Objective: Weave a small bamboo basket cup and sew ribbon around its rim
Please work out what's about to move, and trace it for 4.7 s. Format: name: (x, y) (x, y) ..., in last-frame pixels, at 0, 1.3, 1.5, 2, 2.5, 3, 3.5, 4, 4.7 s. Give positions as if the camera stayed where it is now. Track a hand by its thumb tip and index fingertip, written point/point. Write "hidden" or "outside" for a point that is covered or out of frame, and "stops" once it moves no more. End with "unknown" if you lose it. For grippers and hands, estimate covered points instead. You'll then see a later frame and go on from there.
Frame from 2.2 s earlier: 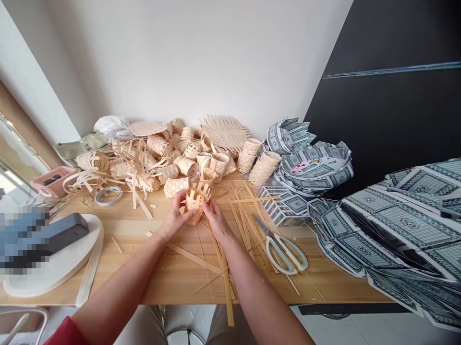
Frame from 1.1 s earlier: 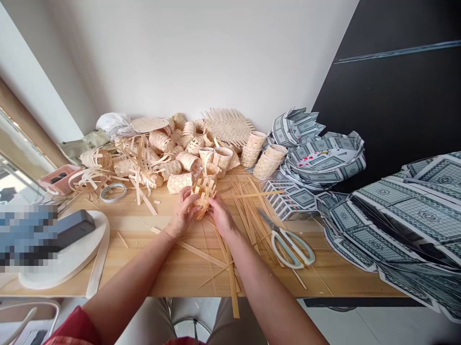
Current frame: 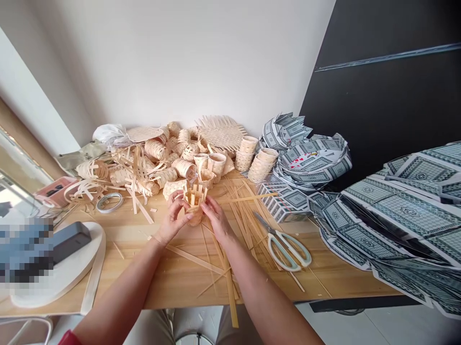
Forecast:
small woven bamboo cup: (194, 205) (192, 207) (192, 206) (183, 207) (170, 203) (166, 205) (172, 206) (185, 205) (189, 207)
white-handled scissors: (281, 242) (281, 242) (281, 242) (281, 242) (273, 240) (274, 237) (287, 246) (312, 263) (232, 244)
left hand: (191, 212)/(189, 210) (189, 209)/(186, 208) (178, 202)/(177, 192) (182, 210)/(185, 194) (156, 195)/(177, 193) (157, 196)/(176, 195) (170, 211)/(177, 194) (195, 220)/(175, 185) (195, 221)/(178, 193)
right hand: (202, 202)/(197, 193) (200, 203)/(198, 196) (200, 193)/(197, 194) (190, 192)/(187, 190) (278, 249)/(277, 251) (286, 251)/(282, 236) unknown

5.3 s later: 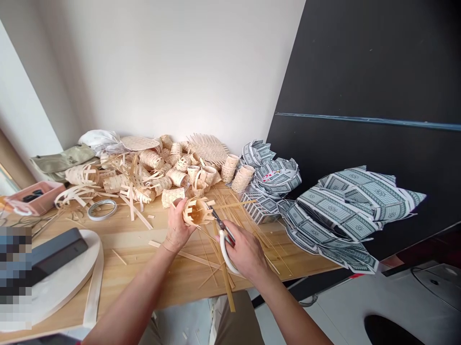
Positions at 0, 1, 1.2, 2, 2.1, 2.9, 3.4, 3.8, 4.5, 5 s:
small woven bamboo cup: (197, 212) (196, 212) (197, 213) (197, 212) (197, 213) (188, 219) (182, 226) (183, 227) (176, 228) (182, 236)
white-handled scissors: (225, 240) (222, 235) (222, 236) (223, 234) (223, 235) (212, 243) (207, 246) (206, 245) (215, 247) (213, 250)
left hand: (199, 220)/(187, 198) (202, 220)/(187, 199) (202, 221)/(188, 199) (204, 221)/(190, 198) (203, 220)/(190, 198) (192, 228)/(180, 203) (189, 235)/(175, 211) (189, 237)/(175, 212) (186, 244)/(166, 209) (192, 250)/(174, 214)
right hand: (218, 235)/(220, 230) (218, 232)/(218, 226) (219, 233)/(218, 226) (220, 233)/(219, 229) (219, 233)/(220, 228) (209, 242)/(209, 241) (203, 246)/(205, 242) (200, 244)/(204, 245) (211, 250)/(210, 239) (209, 250)/(207, 239)

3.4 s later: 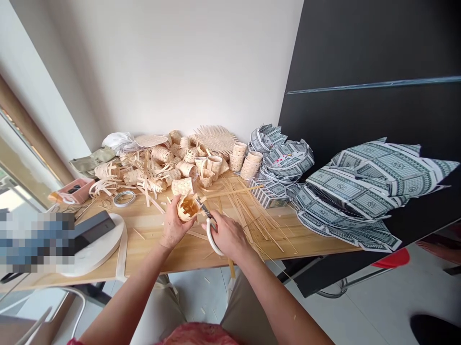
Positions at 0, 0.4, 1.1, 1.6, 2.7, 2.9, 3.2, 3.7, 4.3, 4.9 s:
small woven bamboo cup: (188, 208) (189, 209) (182, 209) (188, 215) (185, 218) (185, 220) (188, 222) (189, 225) stops
white-handled scissors: (210, 224) (209, 223) (217, 225) (215, 227) (221, 227) (222, 229) (217, 226) (214, 226) (216, 230) (220, 230)
left hand: (194, 215)/(181, 195) (195, 217)/(181, 196) (191, 221)/(174, 194) (196, 226)/(180, 198) (191, 232)/(180, 201) (189, 235)/(183, 205) (190, 236)/(182, 207) (190, 239)/(182, 212) (188, 242)/(184, 212) (182, 238)/(181, 213)
right hand: (206, 224)/(209, 221) (203, 222)/(207, 223) (212, 227)/(212, 217) (211, 226)/(210, 218) (216, 229)/(215, 220) (220, 230)/(216, 222) (214, 229)/(210, 219) (210, 229)/(206, 217) (214, 231)/(209, 226) (216, 233)/(212, 224)

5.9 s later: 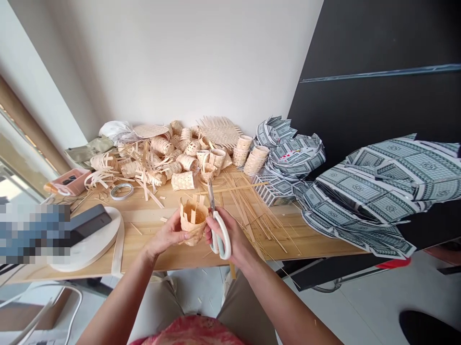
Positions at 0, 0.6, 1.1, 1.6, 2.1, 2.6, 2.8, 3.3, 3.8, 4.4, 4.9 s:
small woven bamboo cup: (193, 220) (181, 217) (186, 222) (188, 225) (184, 228) (183, 231) (186, 234) (189, 235) (182, 238) (184, 241) (187, 239)
white-handled scissors: (217, 222) (229, 228) (224, 229) (222, 231) (221, 233) (223, 235) (220, 234) (218, 235) stops
left hand: (192, 235)/(196, 213) (177, 231)/(183, 208) (181, 236)/(185, 205) (182, 238)/(188, 208) (176, 241)/(185, 214) (172, 244)/(184, 215) (176, 248)/(188, 218) (178, 248)/(191, 217) (170, 246)/(183, 222) (175, 245)/(187, 226) unknown
right hand: (207, 216)/(207, 216) (224, 233)/(221, 222) (218, 233)/(215, 222) (217, 233)/(214, 227) (214, 238)/(211, 231) (217, 243)/(213, 227) (213, 241)/(210, 225) (212, 241)/(208, 228) (212, 244)/(209, 232) (209, 245)/(206, 231) (210, 244)/(212, 239)

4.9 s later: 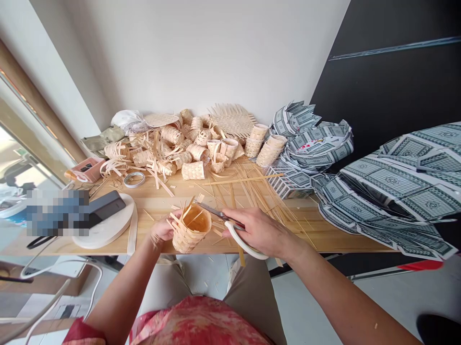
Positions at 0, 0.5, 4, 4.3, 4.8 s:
small woven bamboo cup: (198, 226) (200, 224) (203, 208) (201, 204) (205, 208)
white-handled scissors: (230, 225) (238, 201) (235, 197) (248, 221) (239, 218)
right hand: (222, 231)/(223, 227) (223, 211)/(223, 194) (223, 194)/(224, 192) (240, 223)/(241, 217) (234, 220)/(231, 209)

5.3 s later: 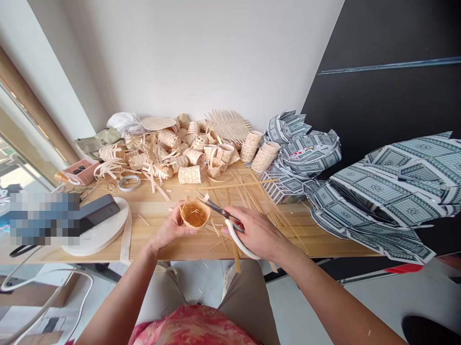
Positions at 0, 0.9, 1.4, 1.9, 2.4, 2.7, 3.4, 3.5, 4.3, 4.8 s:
small woven bamboo cup: (194, 215) (198, 222) (198, 223) (194, 222) (197, 221) (197, 222) (194, 226) (195, 227) (194, 229) (192, 225)
left hand: (196, 230)/(194, 206) (200, 238)/(198, 211) (200, 239)/(198, 212) (193, 241)/(193, 209) (194, 235)/(189, 209) (192, 237)/(189, 209) (186, 242)/(193, 210) (187, 243)/(195, 211) (183, 243)/(194, 213) (179, 233)/(187, 208)
right hand: (224, 228)/(223, 220) (220, 233)/(217, 216) (220, 234)/(218, 217) (222, 240)/(220, 221) (223, 237)/(223, 221) (223, 237)/(221, 217) (222, 235)/(218, 219) (220, 236)/(218, 219) (220, 238)/(215, 223) (221, 240)/(219, 222)

